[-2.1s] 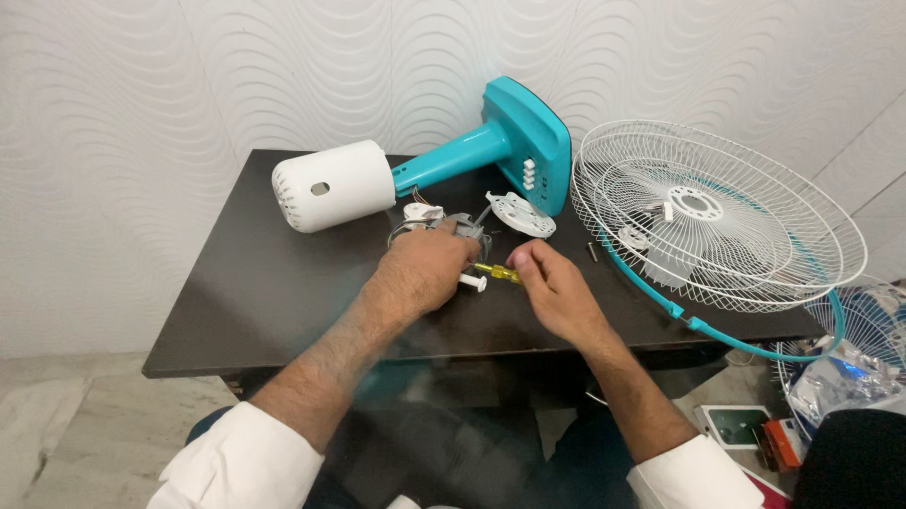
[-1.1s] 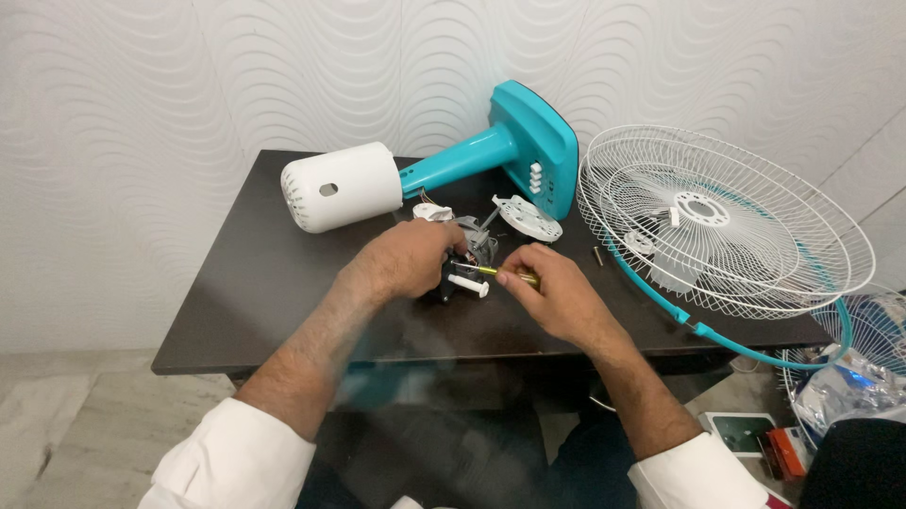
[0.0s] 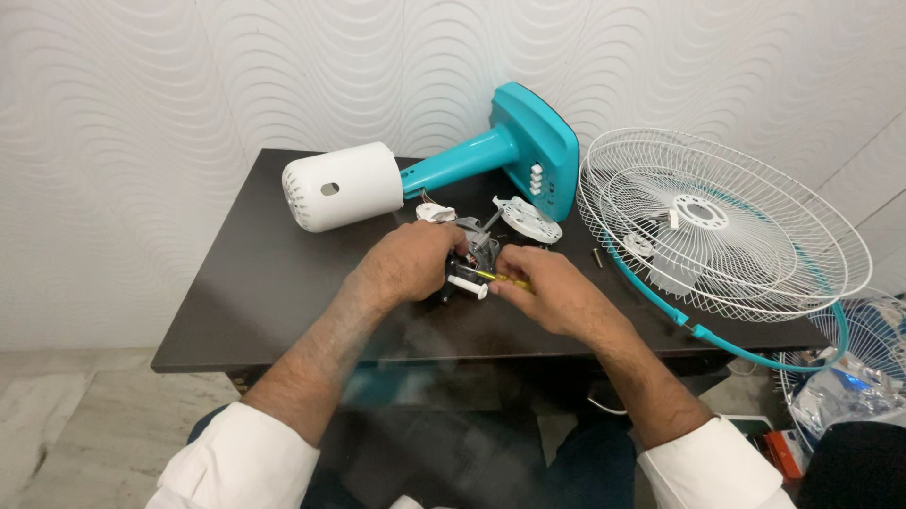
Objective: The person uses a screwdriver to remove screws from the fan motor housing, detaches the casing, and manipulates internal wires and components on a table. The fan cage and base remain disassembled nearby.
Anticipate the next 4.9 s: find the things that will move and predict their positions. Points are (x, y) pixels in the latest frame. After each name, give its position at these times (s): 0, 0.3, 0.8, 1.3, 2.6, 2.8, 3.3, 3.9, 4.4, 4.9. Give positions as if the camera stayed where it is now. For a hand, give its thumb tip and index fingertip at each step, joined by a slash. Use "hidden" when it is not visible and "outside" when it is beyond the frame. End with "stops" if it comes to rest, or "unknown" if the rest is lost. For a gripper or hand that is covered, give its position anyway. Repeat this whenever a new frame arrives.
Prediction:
yellow-handled screwdriver: (500, 279) (494, 276) (505, 276) (533, 306) (529, 323) (529, 320) (543, 312) (514, 258) (485, 264) (491, 260)
left hand: (440, 265)/(460, 252) (440, 265)/(460, 253) (442, 268)/(472, 247) (493, 296)/(482, 247) (496, 297)/(483, 247) (490, 308)/(484, 247) (484, 319)/(484, 254) (461, 310)/(453, 258) (464, 293)/(450, 258) (458, 293)/(446, 254)
right hand: (491, 289)/(508, 280) (487, 280)/(498, 275) (502, 283)/(514, 277) (530, 312)/(527, 294) (527, 321)/(524, 309) (527, 318)/(524, 307) (543, 314)/(538, 306) (503, 266)/(505, 266) (477, 269)/(477, 270) (487, 269)/(474, 260)

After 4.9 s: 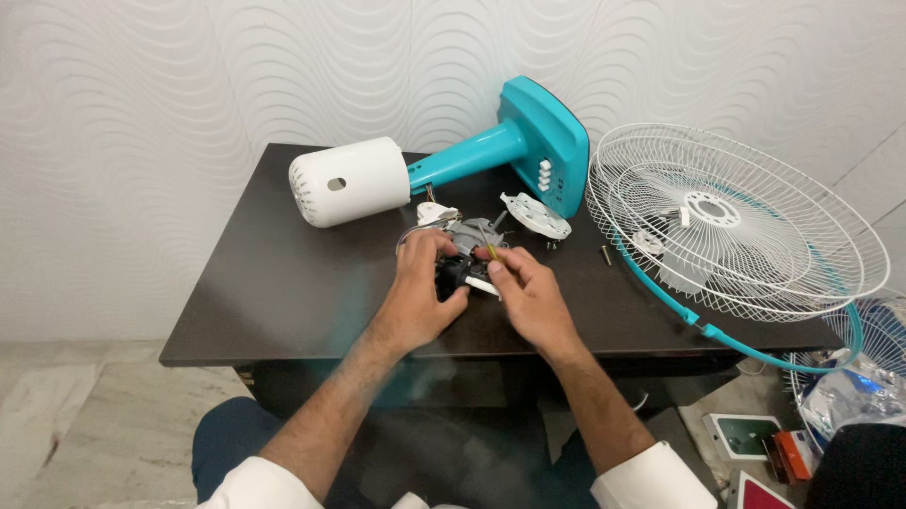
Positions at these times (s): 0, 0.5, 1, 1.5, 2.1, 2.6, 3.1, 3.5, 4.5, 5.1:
yellow-handled screwdriver: (495, 257) (536, 189) (509, 230) (500, 240) (477, 227) (504, 263) (496, 273) (494, 273) (499, 252) (491, 266)
grey fan motor with black gearbox: (466, 250) (468, 256) (460, 248) (456, 248) (453, 248) (454, 241) (453, 238) (452, 238) (458, 224) (458, 238)
left hand: (463, 291)/(451, 251) (459, 289)/(434, 244) (441, 285)/(432, 224) (441, 283)/(430, 224) (440, 283)/(430, 228) (444, 273)/(422, 237) (440, 270)/(432, 233) (441, 269)/(432, 233) (444, 261)/(435, 230) (443, 271)/(434, 239)
right hand: (492, 266)/(478, 257) (529, 217)/(525, 173) (496, 232)/(486, 234) (481, 241)/(475, 241) (461, 234)/(469, 241) (507, 261)/(491, 251) (497, 273)/(484, 259) (498, 269)/(485, 257) (495, 258)/(507, 250) (485, 272)/(502, 268)

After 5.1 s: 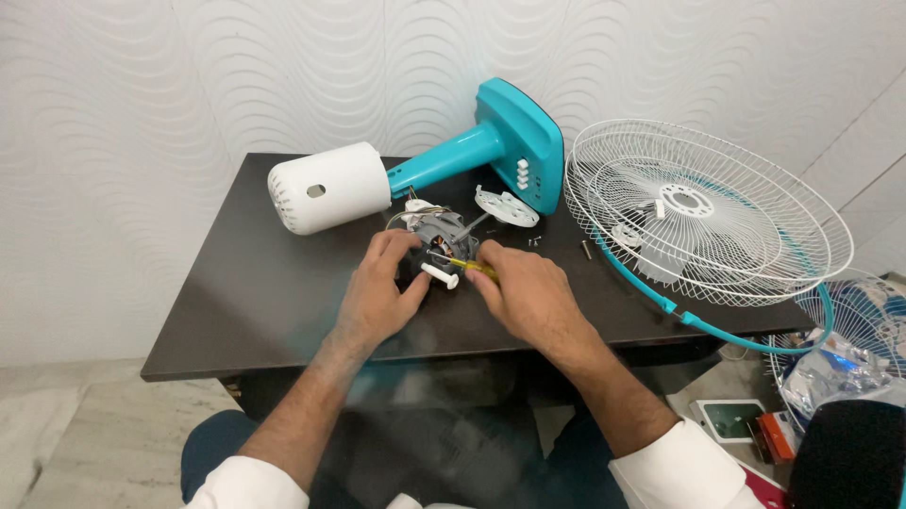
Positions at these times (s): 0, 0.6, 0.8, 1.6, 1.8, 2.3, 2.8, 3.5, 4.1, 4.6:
right hand: (467, 273)/(485, 267) (462, 263)/(477, 271) (468, 278)/(483, 268) (461, 274)/(476, 264) (463, 263)/(478, 266) (462, 278)/(473, 260) (468, 276)/(466, 248) (463, 276)/(477, 262) (469, 263)/(485, 270) (463, 272)/(477, 263)

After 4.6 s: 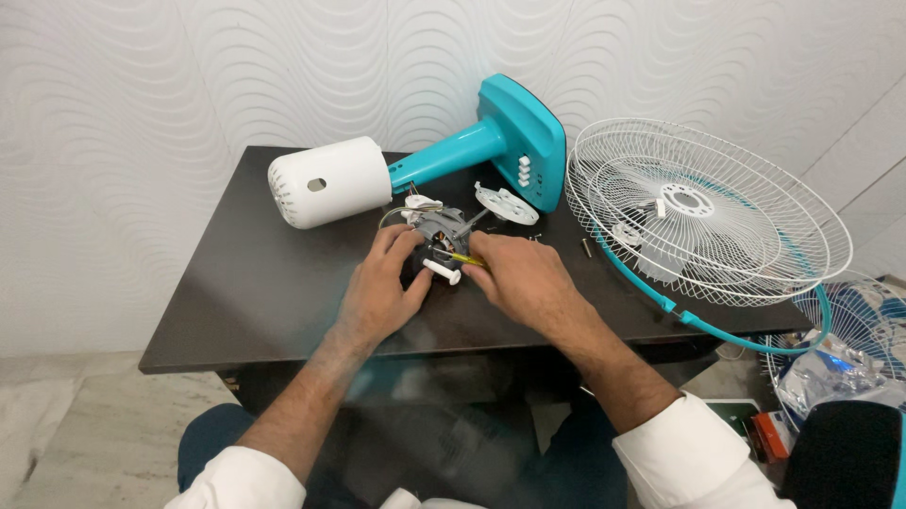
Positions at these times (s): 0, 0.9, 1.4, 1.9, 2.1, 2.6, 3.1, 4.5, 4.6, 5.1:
yellow-handled screwdriver: (471, 260) (472, 259) (480, 259) (477, 258) (475, 261) (473, 258) (522, 261) (508, 313) stops
grey fan motor with black gearbox: (440, 238) (439, 238) (449, 235) (448, 237) (448, 235) (452, 235) (446, 242) (460, 248) stops
left hand: (429, 271)/(420, 239) (433, 272)/(417, 234) (433, 259)/(445, 246) (435, 258)/(446, 248) (433, 257)/(440, 248) (432, 256)/(446, 242) (445, 300)/(453, 238) (469, 303)/(485, 237) stops
right hand: (465, 268)/(479, 259) (459, 264)/(478, 260) (467, 268)/(481, 255) (476, 260)/(493, 264) (476, 254)/(491, 276) (477, 259)/(493, 278) (519, 262)/(518, 252) (503, 318)/(502, 292) stops

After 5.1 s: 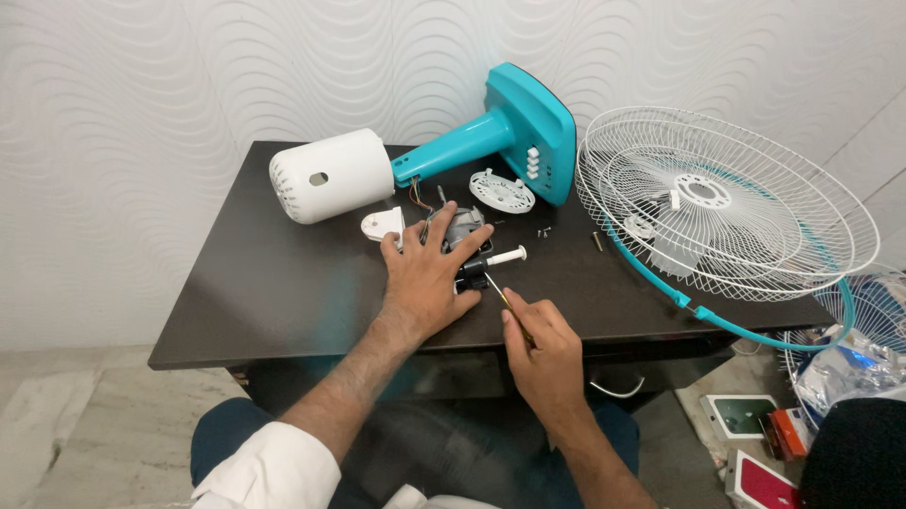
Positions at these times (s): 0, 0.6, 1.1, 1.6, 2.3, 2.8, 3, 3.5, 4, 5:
yellow-handled screwdriver: (511, 308) (512, 311) (512, 311) (503, 299) (493, 300) (489, 299) (494, 295) stops
left hand: (476, 297)/(489, 230) (476, 298)/(488, 232) (476, 298)/(489, 231) (477, 297)/(489, 234) (471, 300)/(492, 236) (479, 300)/(490, 234) (482, 300)/(490, 232) (477, 296)/(463, 233) (461, 271)/(478, 242) (486, 253)/(487, 246)
right hand: (506, 316)/(505, 291) (507, 319)/(505, 294) (508, 319)/(506, 296) (501, 316)/(505, 295) (489, 302)/(490, 296) (487, 303)/(482, 299) (491, 293)/(485, 294) (494, 298)/(494, 303) stops

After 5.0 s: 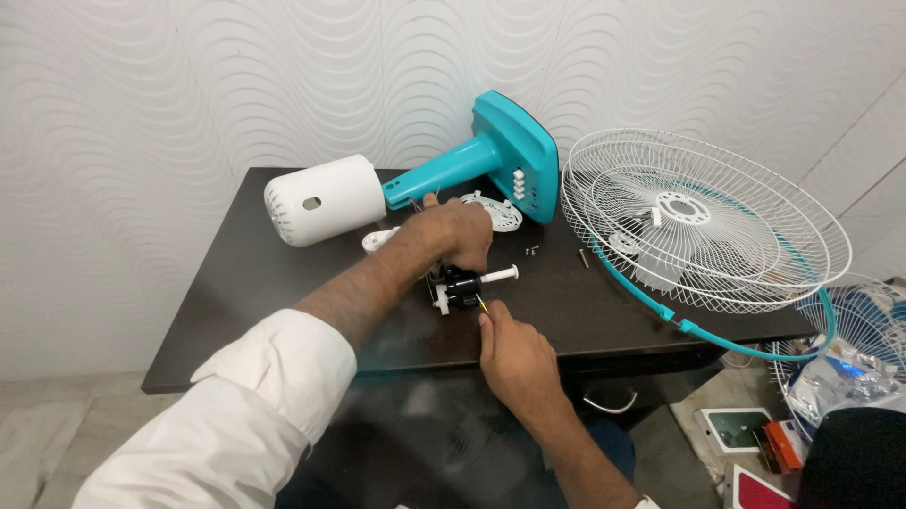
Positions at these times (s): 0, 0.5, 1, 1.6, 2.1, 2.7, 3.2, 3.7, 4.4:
yellow-handled screwdriver: (484, 308) (480, 309) (467, 304) (434, 335) (432, 331) (437, 328) (469, 313) (484, 317) (506, 309)
grey fan motor with black gearbox: (456, 266) (454, 266) (452, 254) (446, 252) stops
left hand: (475, 267)/(476, 260) (466, 262)/(463, 259) (451, 310)/(437, 338) (451, 306)/(442, 334) (450, 305)/(438, 333) (452, 297)/(449, 325) (444, 295)/(429, 280) (456, 303)/(447, 259) (441, 299)/(434, 253)
right hand: (483, 316)/(488, 316) (477, 316)/(482, 315) (464, 305)/(480, 303) (473, 248)/(477, 248) (447, 261)/(456, 259) (463, 302)/(481, 291) (465, 329)/(474, 305) (489, 335)/(495, 315) (505, 318)/(500, 300)

